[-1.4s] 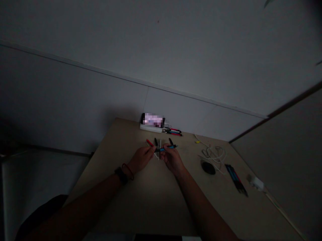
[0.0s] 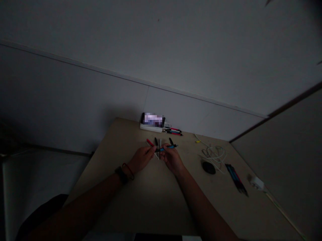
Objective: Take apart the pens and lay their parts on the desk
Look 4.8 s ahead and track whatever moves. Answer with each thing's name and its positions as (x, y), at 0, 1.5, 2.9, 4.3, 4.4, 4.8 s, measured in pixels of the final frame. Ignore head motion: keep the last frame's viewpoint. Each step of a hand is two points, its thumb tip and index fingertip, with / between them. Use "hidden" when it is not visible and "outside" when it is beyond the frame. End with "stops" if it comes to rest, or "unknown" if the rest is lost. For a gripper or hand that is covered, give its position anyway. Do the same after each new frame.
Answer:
blue pen barrel: (168, 148) (168, 148) (163, 156) stops
left hand: (156, 148)/(151, 158) (154, 145)/(149, 160) (157, 150)/(155, 152) (155, 145)/(152, 147) (155, 146)/(152, 147) (156, 149)/(153, 150)
right hand: (163, 146)/(163, 148) (165, 146)/(165, 147) (165, 144)/(163, 147) (159, 149)/(159, 142) (158, 150)/(159, 141) (162, 146)/(160, 143)

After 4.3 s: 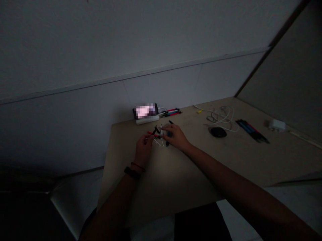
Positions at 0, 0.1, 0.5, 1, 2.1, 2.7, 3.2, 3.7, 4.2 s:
left hand: (154, 135)/(153, 138) (155, 136)/(153, 138) (157, 138)/(155, 140) (157, 138)/(157, 142) (159, 141)/(157, 146) (160, 141)/(157, 148) stops
right hand: (162, 136)/(160, 129) (161, 138)/(158, 129) (160, 133)/(159, 131) (160, 132)/(161, 132) (160, 133)/(160, 135) (158, 136)/(158, 135) (158, 137)/(158, 136) (158, 137)/(158, 138) (157, 137)/(158, 139)

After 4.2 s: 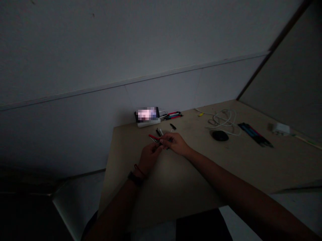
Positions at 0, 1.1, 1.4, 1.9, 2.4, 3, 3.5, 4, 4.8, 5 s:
black pen grip section: (159, 141) (161, 135) (165, 133) (163, 142) (162, 148) (165, 139) stops
left hand: (163, 147)/(159, 153) (157, 140)/(156, 139) (137, 134)/(146, 137) (135, 140)/(144, 138) (145, 137)/(151, 136) (143, 137)/(152, 137) (142, 136)/(152, 138) stops
right hand: (159, 141)/(159, 143) (164, 133)/(164, 134) (167, 135)/(166, 133) (157, 144)/(155, 144) (155, 152)/(155, 151) (161, 140)/(163, 140) (166, 137)/(166, 137) (167, 136)/(166, 136) (175, 129)/(175, 126) (173, 132)/(172, 128)

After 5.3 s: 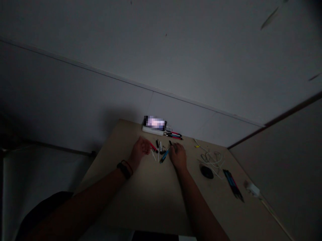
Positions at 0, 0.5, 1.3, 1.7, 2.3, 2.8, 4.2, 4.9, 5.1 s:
red pen with black grip: (175, 138) (175, 138) (174, 138) (176, 140) (179, 174) (151, 183) (159, 174) (158, 151) (160, 156)
left hand: (143, 136)/(149, 144) (139, 133)/(147, 143) (136, 134)/(146, 142) (137, 137)/(145, 145) (137, 160)/(139, 167) (135, 182)/(143, 168) (148, 175)/(148, 174) (147, 151)/(145, 153) (149, 151)/(146, 156)
right hand: (172, 147)/(172, 144) (175, 144)/(176, 142) (176, 140)/(176, 140) (180, 145)/(178, 145) (191, 183)/(183, 182) (163, 187)/(159, 196) (160, 175)/(161, 176) (152, 151)/(150, 157) (151, 150)/(147, 160)

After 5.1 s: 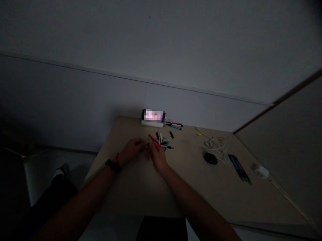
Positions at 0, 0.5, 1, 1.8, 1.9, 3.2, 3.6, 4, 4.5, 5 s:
right hand: (149, 141)/(147, 151) (155, 137)/(156, 152) (155, 137)/(156, 153) (155, 137)/(155, 149) stops

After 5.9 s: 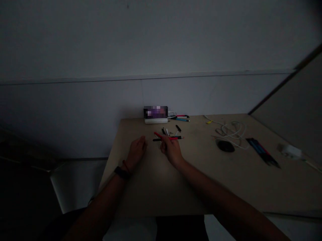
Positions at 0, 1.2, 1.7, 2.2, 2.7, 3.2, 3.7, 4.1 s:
left hand: (145, 135)/(147, 146) (153, 144)/(154, 150) (152, 142)/(151, 148) (151, 142)/(151, 155) (154, 145)/(152, 144) (152, 144)/(152, 145) (154, 145)/(153, 143) (153, 143)/(152, 152)

